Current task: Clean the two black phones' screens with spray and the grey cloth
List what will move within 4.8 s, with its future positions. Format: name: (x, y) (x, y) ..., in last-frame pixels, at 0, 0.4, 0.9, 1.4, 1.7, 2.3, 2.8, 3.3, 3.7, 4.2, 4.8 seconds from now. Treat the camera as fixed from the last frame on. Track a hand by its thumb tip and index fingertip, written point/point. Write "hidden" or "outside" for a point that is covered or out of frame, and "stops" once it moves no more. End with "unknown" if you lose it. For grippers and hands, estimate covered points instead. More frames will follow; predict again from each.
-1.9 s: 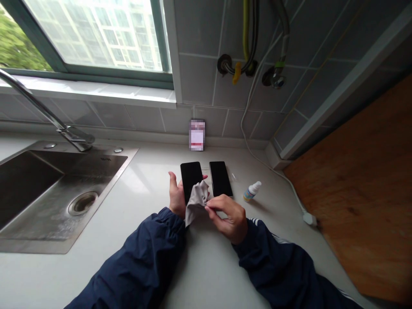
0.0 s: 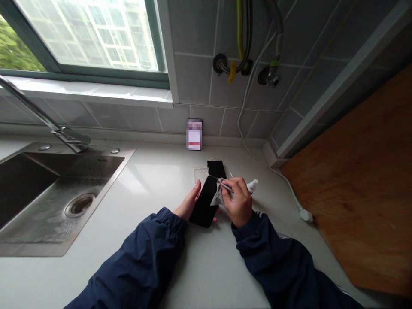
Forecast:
black smartphone: (206, 202) (201, 194) (195, 190) (191, 187) (194, 188) (205, 200) (201, 190) (191, 186) (190, 185) (200, 195) (203, 204)
grey cloth: (219, 192) (210, 183) (193, 204) (189, 209) (193, 203) (217, 184) (197, 196) (191, 206) (194, 200) (207, 189) (211, 186)
left hand: (200, 180)/(218, 194) (193, 175)/(211, 175) (178, 173)/(202, 173) (173, 173)/(198, 173) (178, 173)/(203, 176) (200, 178)/(216, 176) (182, 174)/(209, 177) (170, 173)/(202, 176) (172, 171)/(199, 172) (191, 174)/(212, 176) (197, 178)/(210, 173)
right hand: (226, 186)/(220, 184) (206, 202)/(201, 185) (194, 227)/(185, 213) (194, 230)/(183, 213) (190, 228)/(184, 204) (206, 201)/(216, 176) (192, 226)/(188, 199) (193, 225)/(184, 213) (196, 219)/(189, 205) (199, 210)/(207, 181) (203, 205)/(211, 178)

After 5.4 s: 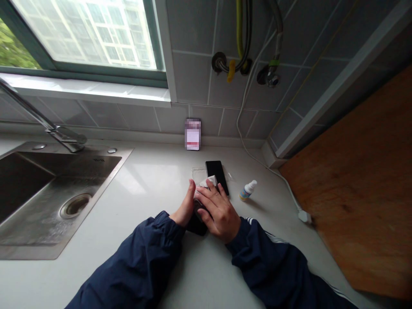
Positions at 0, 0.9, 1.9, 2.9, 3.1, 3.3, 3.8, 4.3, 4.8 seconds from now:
black smartphone: (202, 208) (203, 198) (203, 198) (198, 183) (199, 186) (203, 191) (199, 187) stops
grey cloth: (205, 187) (195, 204) (207, 187) (193, 198) (201, 191) (210, 185) (207, 181) (209, 183) (212, 204)
left hand: (193, 179)/(212, 179) (186, 178)/(215, 184) (183, 176)/(215, 179) (175, 172)/(199, 170) (181, 173)/(202, 169) (189, 175)/(207, 171) (183, 174)/(200, 169) (187, 175)/(203, 171) (185, 175)/(200, 170)
right hand: (202, 209)/(194, 195) (198, 216)/(189, 203) (210, 201)/(203, 186) (189, 226)/(185, 201) (194, 214)/(196, 188) (202, 201)/(208, 177) (210, 197)/(206, 187) (212, 196)/(207, 197) (223, 192)/(222, 193)

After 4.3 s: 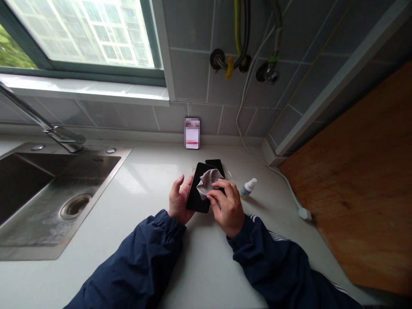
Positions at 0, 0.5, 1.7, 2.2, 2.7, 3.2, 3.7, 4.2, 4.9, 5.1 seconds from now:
grey cloth: (209, 182) (212, 202) (215, 191) (200, 192) (197, 192) (197, 193) (201, 194) (202, 198) (200, 192) (210, 186)
right hand: (212, 194)/(207, 195) (223, 190)/(222, 191) (226, 181)/(225, 179) (199, 216)/(189, 206) (202, 205)/(203, 199) (207, 200)/(207, 202) (209, 197)/(205, 199) (209, 193)/(218, 191) (206, 196)/(217, 202) (218, 187)/(224, 196)

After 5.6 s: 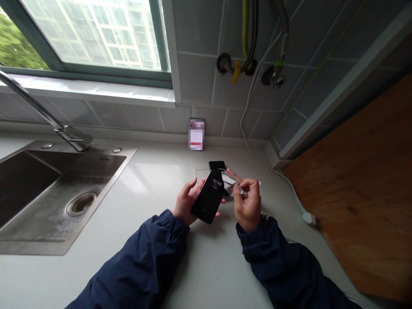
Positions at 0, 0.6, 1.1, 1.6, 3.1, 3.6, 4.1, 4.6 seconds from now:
black smartphone: (209, 197) (213, 203) (215, 207) (212, 209) (208, 202) (202, 188) (201, 183) (206, 186)
grey cloth: (230, 184) (237, 179) (230, 182) (220, 191) (211, 181) (191, 195) (192, 192) (195, 192)
left hand: (198, 178)/(214, 180) (203, 181)/(222, 184) (205, 184)/(226, 187) (204, 182)/(223, 186) (200, 176)/(217, 178) (180, 173)/(203, 172) (176, 175)/(202, 169) (188, 176)/(206, 171)
right hand: (234, 184)/(238, 188) (243, 184)/(238, 173) (240, 184)/(232, 175) (217, 200)/(212, 188) (207, 205)/(206, 183) (196, 229)/(188, 208) (197, 224)/(187, 207) (200, 221)/(190, 200)

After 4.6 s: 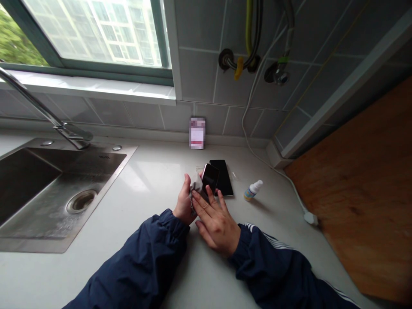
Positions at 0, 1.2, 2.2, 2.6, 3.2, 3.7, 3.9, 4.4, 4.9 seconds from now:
black smartphone: (207, 185) (210, 195) (194, 182) (198, 183) (204, 187) (211, 195) (212, 197) (211, 196) (206, 192)
grey cloth: (196, 191) (215, 171) (191, 191) (194, 193) (206, 182) (219, 173) (225, 169) (225, 178) (214, 174)
left hand: (188, 174)/(207, 170) (192, 175)/(212, 172) (171, 175)/(194, 168) (175, 173)/(199, 169) (186, 173)/(205, 170) (201, 180)/(218, 175) (203, 181)/(220, 176) (199, 178)/(214, 172) (187, 173)/(211, 171)
right hand: (200, 221)/(190, 199) (206, 204)/(214, 178) (198, 222)/(192, 204) (198, 226)/(191, 205) (195, 221)/(199, 191) unknown

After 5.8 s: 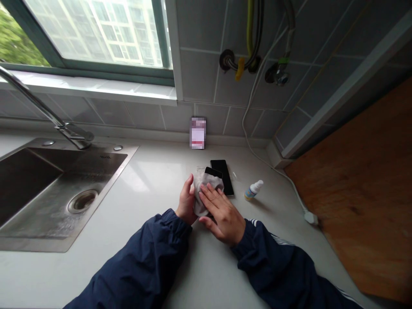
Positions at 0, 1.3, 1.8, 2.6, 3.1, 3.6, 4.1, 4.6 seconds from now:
black smartphone: (208, 191) (206, 189) (208, 193) (209, 197) (212, 202) (198, 182) (197, 182) (207, 190)
grey cloth: (207, 189) (204, 194) (206, 188) (212, 183) (217, 185) (198, 190) (203, 189) (213, 182)
left hand: (194, 175)/(214, 176) (184, 174)/(211, 174) (188, 175)/(213, 174) (198, 176)/(217, 174) (209, 184)/(222, 179) (176, 170)/(200, 166) (179, 169)/(199, 164) (196, 173)/(215, 172)
right hand: (199, 219)/(198, 191) (194, 226)/(195, 196) (199, 221)/(200, 189) (206, 207)/(209, 181) (211, 202)/(219, 175) (194, 232)/(189, 207) (200, 217)/(196, 196) (203, 209)/(212, 180)

